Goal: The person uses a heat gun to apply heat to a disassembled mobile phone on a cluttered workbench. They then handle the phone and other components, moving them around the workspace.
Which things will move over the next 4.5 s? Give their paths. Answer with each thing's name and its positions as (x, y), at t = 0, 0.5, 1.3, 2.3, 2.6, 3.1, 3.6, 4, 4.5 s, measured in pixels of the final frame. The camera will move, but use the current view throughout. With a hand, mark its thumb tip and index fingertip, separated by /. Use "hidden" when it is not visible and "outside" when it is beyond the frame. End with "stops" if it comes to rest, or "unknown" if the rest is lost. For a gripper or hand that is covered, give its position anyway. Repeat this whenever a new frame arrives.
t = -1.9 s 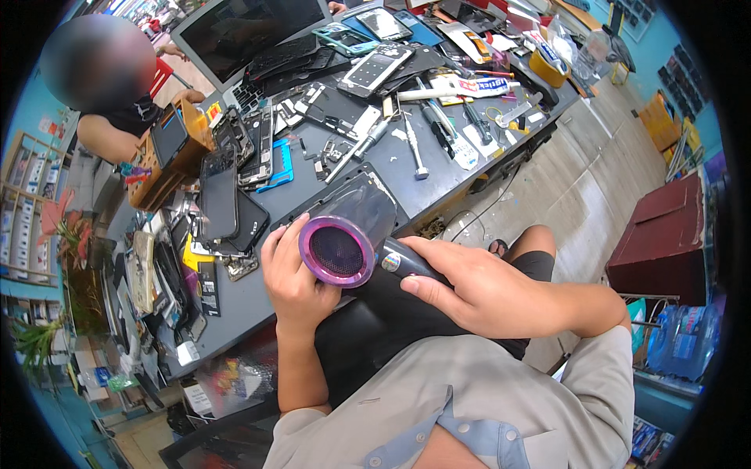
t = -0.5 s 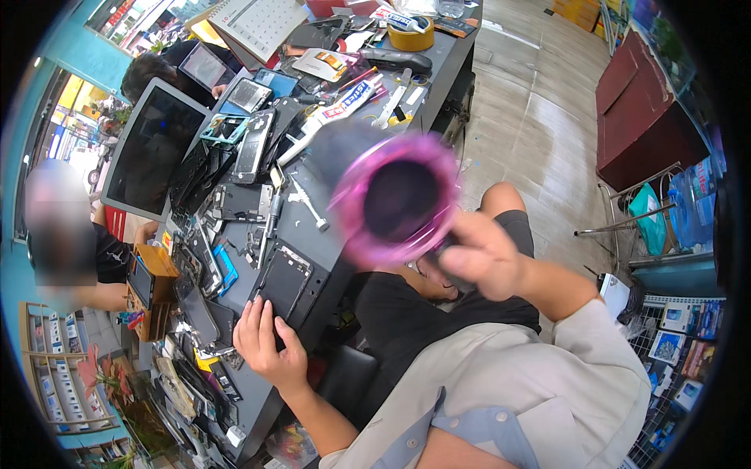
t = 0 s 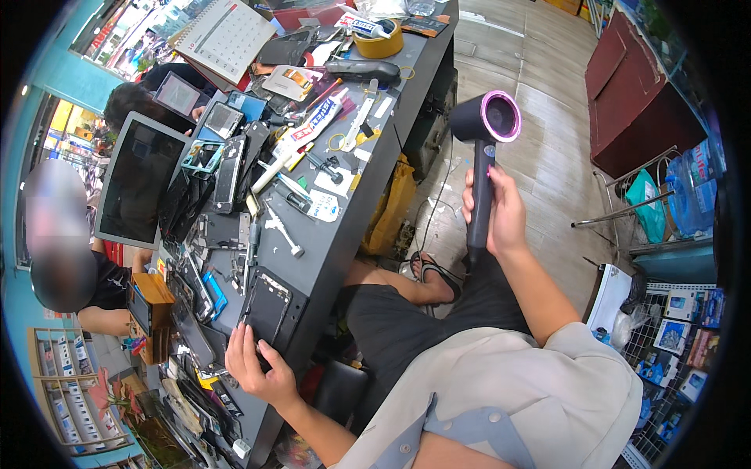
gray and magenta hair dryer: (485, 141) (470, 92) hidden hidden hidden hidden hidden hidden hidden
black phone screen with dark backing: (265, 310) (269, 306) (270, 324) (266, 317) (264, 312) (263, 304) (249, 298) (226, 303) (215, 309)
left hand: (260, 344)/(246, 328) (283, 335)/(262, 315) (282, 347)/(268, 330) (283, 331)/(241, 312) (281, 327)/(254, 304) (285, 329)/(264, 297) (256, 319)/(240, 305) (230, 324)/(217, 316) (208, 328)/(204, 317)
right hand: (494, 170)/(472, 165) (458, 104)/(467, 100) (428, 96)/(431, 84) (481, 144)/(480, 142) (451, 171)/(452, 159) (452, 171)/(451, 162) stops

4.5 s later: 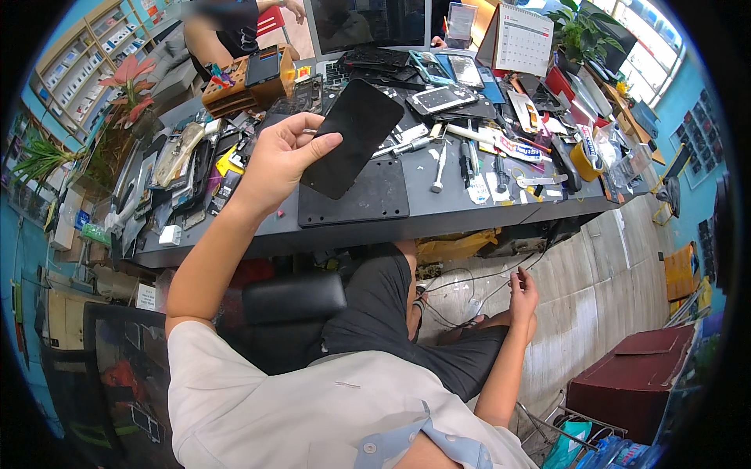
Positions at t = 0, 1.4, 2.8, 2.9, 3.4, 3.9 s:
black phone screen with dark backing: (351, 138) (362, 191) (351, 191) stops
left hand: (333, 139)/(335, 131) (351, 215)/(360, 196) (374, 278)/(355, 286) (371, 280)/(353, 288) (370, 278)/(353, 284) (366, 275)/(349, 283)
right hand: (513, 273)/(517, 268) (518, 273)/(522, 266) (475, 291)/(483, 287) (470, 291)/(479, 288) (465, 294)/(476, 293) (459, 292)/(470, 290)

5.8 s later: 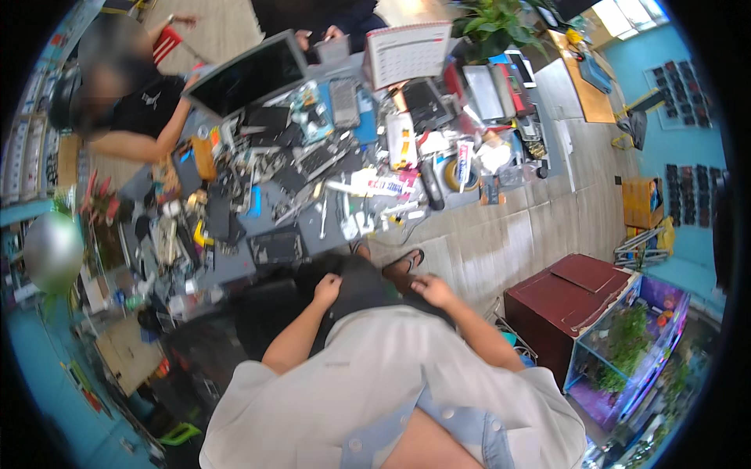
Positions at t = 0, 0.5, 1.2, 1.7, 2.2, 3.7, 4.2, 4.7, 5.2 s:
silver-edged opened phone: (323, 158) (323, 158) (323, 158) (322, 156) (320, 157) (345, 265) (379, 283) (384, 288) (385, 286)
black phone panel with silver patches: hidden hidden (344, 161) (344, 161) (344, 161) (330, 163) (338, 140) (342, 110) (342, 109)
left hand: (338, 277)/(335, 277) (342, 279)/(342, 281) (383, 251)/(380, 251) (319, 181)/(309, 149) (313, 180)/(311, 148) (363, 274)/(325, 259) (397, 293)/(360, 276) (406, 296)/(370, 284) (407, 295)/(371, 282)
right hand: (413, 283)/(417, 278) (440, 241)/(443, 239) (454, 217)/(457, 215) (468, 227)/(470, 222) (463, 228)/(466, 224) (348, 173)/(337, 145) (359, 150)/(351, 119) (356, 123)/(356, 92) (357, 124)/(356, 92)

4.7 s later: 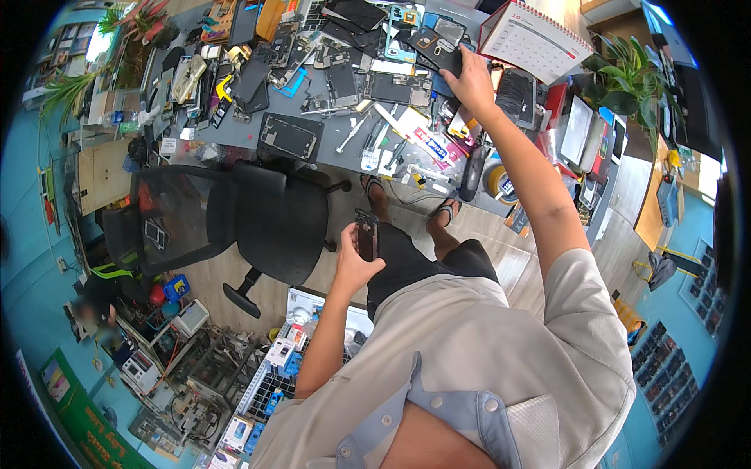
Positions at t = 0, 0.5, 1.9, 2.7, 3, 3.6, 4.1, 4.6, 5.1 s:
silver-edged opened phone: (366, 237) (368, 236) (364, 225) (453, 61) (449, 44) (450, 48) (442, 51) stops
left hand: (380, 257)/(356, 224) (382, 256)/(358, 223) (383, 245)/(353, 216) (412, 234)/(387, 200) (375, 263)/(357, 249) (326, 170)/(329, 177) (312, 151)/(300, 162) (311, 144)/(295, 154) (312, 138)/(298, 157)
right hand: (442, 71)/(462, 44) (442, 73)/(462, 45) (403, 132)/(409, 99) (461, 52)/(464, 48) (460, 36)/(461, 32) (460, 44)/(467, 39) (416, 95)/(424, 69) (412, 109)/(409, 73) (411, 109)/(410, 70)

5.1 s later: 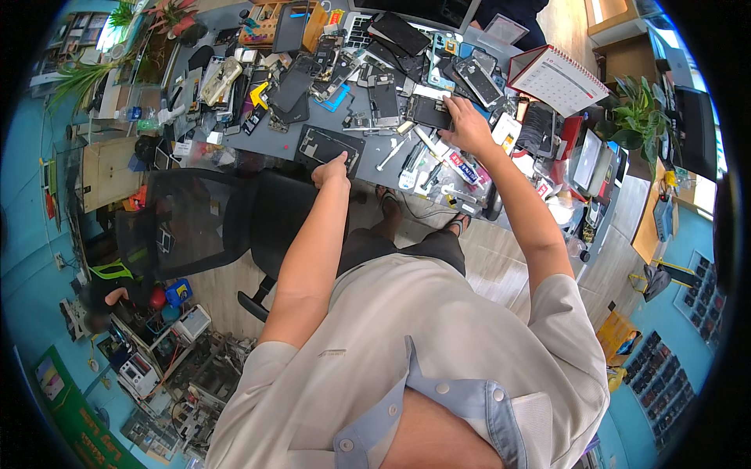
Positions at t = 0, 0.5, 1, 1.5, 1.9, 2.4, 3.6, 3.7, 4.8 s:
black phone screen with dark backing: (329, 149) (328, 148) (286, 169) (309, 148) stops
gray phone screen assembly with metal plate: (433, 113) (456, 109) (381, 135) (346, 150) (345, 147) (342, 145) (348, 153) stops
left hand: (344, 152)/(327, 170) (343, 155)/(328, 169) (285, 177)/(291, 179) (304, 154)/(307, 162) (304, 151)/(294, 162) (303, 151)/(286, 147) (303, 221)/(296, 193) (302, 219)/(297, 190) (300, 194)/(300, 167)
right hand: (443, 132)/(445, 96) (463, 129)/(474, 92) (395, 157)/(398, 115) (345, 172)/(365, 137) (340, 168)/(363, 134) (333, 169)/(363, 134) (407, 260)/(416, 247) (414, 263)/(425, 250) (399, 105)/(412, 97)

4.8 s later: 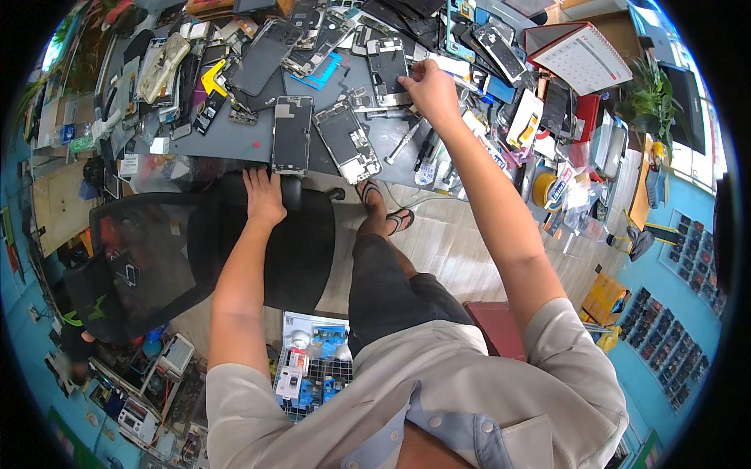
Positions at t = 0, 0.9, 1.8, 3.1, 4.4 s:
gray phone panel with silver end: (388, 72) (433, 14) (375, 21) stops
left hand: (275, 201)/(271, 168) (279, 202)/(278, 166) (279, 204)/(275, 166) (273, 202)/(270, 163) (333, 253)/(321, 245)
right hand: (400, 80)/(414, 71) (443, 22)/(446, 22) (390, 21)/(404, 16) (472, 311)/(473, 316) (463, 275)/(460, 280)

